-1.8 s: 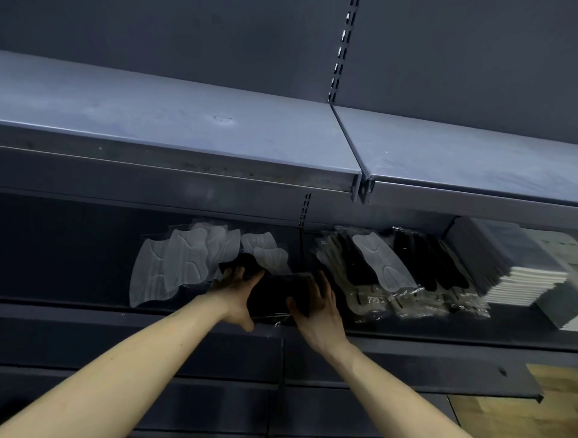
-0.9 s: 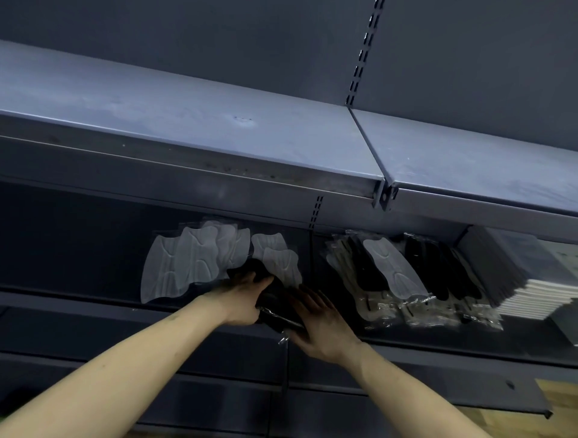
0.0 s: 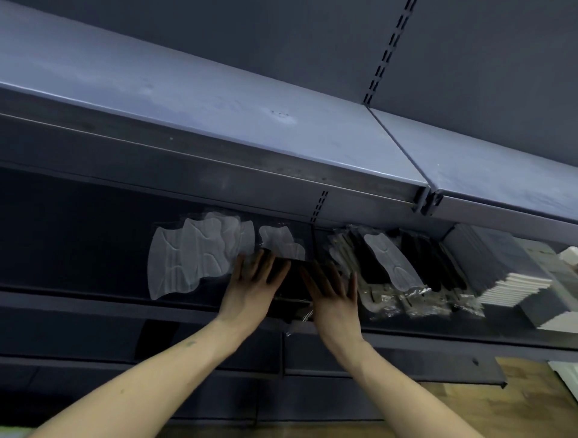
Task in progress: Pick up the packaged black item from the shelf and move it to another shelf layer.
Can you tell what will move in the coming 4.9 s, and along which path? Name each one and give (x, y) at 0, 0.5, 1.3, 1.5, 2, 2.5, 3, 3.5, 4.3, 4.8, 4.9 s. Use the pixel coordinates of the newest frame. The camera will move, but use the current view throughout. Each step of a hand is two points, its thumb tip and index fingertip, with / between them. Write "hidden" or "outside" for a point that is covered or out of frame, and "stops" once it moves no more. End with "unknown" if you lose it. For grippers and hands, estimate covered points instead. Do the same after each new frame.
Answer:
black masks in clear wrap: (289, 294) (254, 295) outside hidden hidden hidden outside outside outside outside outside
left hand: (252, 299)/(278, 269) (203, 310)/(236, 267) outside unknown
right hand: (324, 309)/(306, 270) (293, 317)/(273, 268) outside outside unknown

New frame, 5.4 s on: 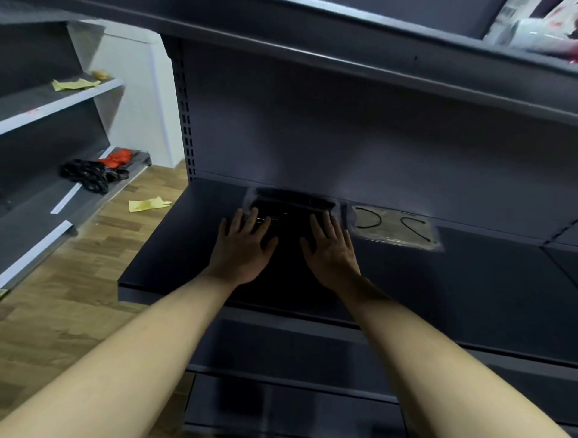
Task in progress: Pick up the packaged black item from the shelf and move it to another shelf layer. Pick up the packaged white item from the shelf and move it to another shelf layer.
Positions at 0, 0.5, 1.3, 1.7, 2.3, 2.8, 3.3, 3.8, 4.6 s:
left hand: (275, 237)/(268, 214) (275, 237)/(265, 207) (270, 245)/(261, 221) (276, 299)/(269, 265) outside unknown
right hand: (304, 237)/(315, 213) (302, 237)/(310, 213) (305, 237)/(315, 212) (310, 300)/(322, 267) outside unknown

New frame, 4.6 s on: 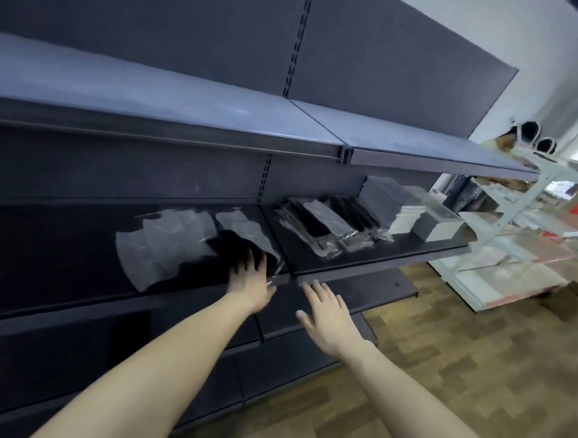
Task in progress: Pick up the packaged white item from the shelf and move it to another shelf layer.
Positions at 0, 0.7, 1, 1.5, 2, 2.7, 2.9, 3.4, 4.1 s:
stack of packaged white masks: (167, 244) (167, 244) (167, 244) (167, 244) (171, 242) (208, 239) (209, 239) (222, 240) (222, 237)
packaged black contoured masks: (242, 251) (252, 240) (260, 241) (297, 223) (292, 221) stops
left hand: (276, 284)/(263, 249) (284, 281)/(270, 242) (289, 278)/(267, 237) (286, 278)/(279, 245) (206, 250)/(172, 226) (230, 253)/(185, 228) (234, 253)/(192, 232) (243, 253)/(194, 230) (254, 264)/(230, 233)
right hand: (300, 307)/(307, 279) (267, 272)/(263, 238) (272, 256)/(264, 232) (297, 238)/(296, 223) (233, 249)/(247, 223) (241, 239)/(246, 227) (240, 242)/(245, 228) (239, 238)/(247, 220) (229, 244)/(236, 230)

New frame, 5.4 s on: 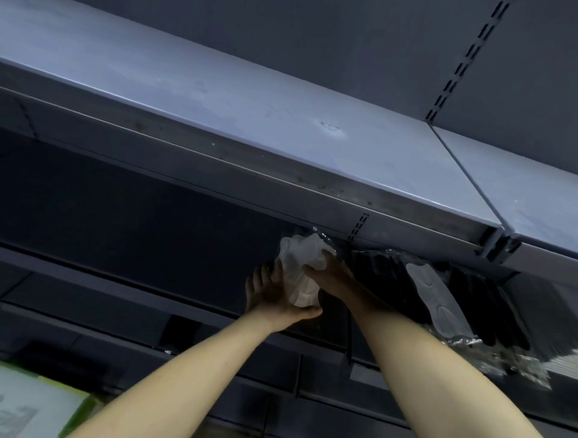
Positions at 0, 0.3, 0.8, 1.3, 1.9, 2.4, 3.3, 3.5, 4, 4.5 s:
stack of packaged white masks: (302, 266) (292, 273) (278, 277) (283, 279) (288, 288) (282, 294) (286, 308) (288, 310) (281, 320) (273, 333)
left hand: (320, 311)/(278, 255) (315, 300)/(290, 256) (271, 307)/(253, 244) (282, 301)/(253, 243) (269, 308)/(263, 272) (271, 320)/(276, 263) (270, 343)/(281, 283) (266, 341)/(281, 282) (253, 338)/(279, 293) (233, 322)/(266, 299)
right hand: (299, 266)/(321, 252) (298, 270)/(306, 262) (303, 266)/(327, 256) (289, 297)/(317, 261) (302, 332)/(310, 267) (295, 319)/(294, 269) (280, 347)/(304, 279) (283, 342)/(304, 283) (280, 347)/(301, 293) (310, 364)/(301, 315)

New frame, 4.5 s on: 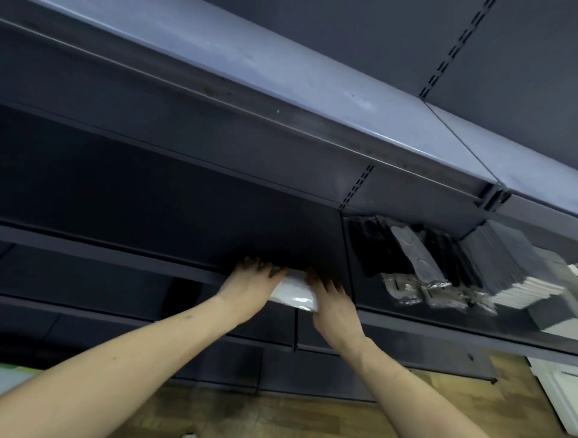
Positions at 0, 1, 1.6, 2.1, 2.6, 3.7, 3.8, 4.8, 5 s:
stack of packaged white masks: (293, 290) outside outside outside outside outside outside outside outside
left hand: (254, 284)/(282, 262) outside unknown
right hand: (323, 313)/(311, 274) outside outside outside outside outside outside outside outside

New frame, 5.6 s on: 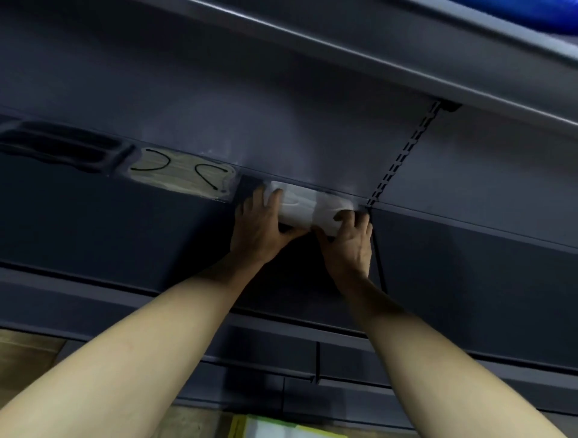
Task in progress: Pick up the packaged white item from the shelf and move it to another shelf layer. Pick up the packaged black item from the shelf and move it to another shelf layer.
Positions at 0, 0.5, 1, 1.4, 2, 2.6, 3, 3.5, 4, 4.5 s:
stack of packaged white masks: (311, 208) (312, 210) (295, 196) (295, 196) (295, 196) hidden hidden hidden hidden hidden
left hand: (304, 225)/(279, 190) (289, 228)/(288, 197) (320, 350)/(304, 300) outside outside outside outside outside outside outside
right hand: (315, 227)/(337, 216) (332, 223)/(352, 208) (380, 416)/(375, 347) outside outside outside outside outside outside outside

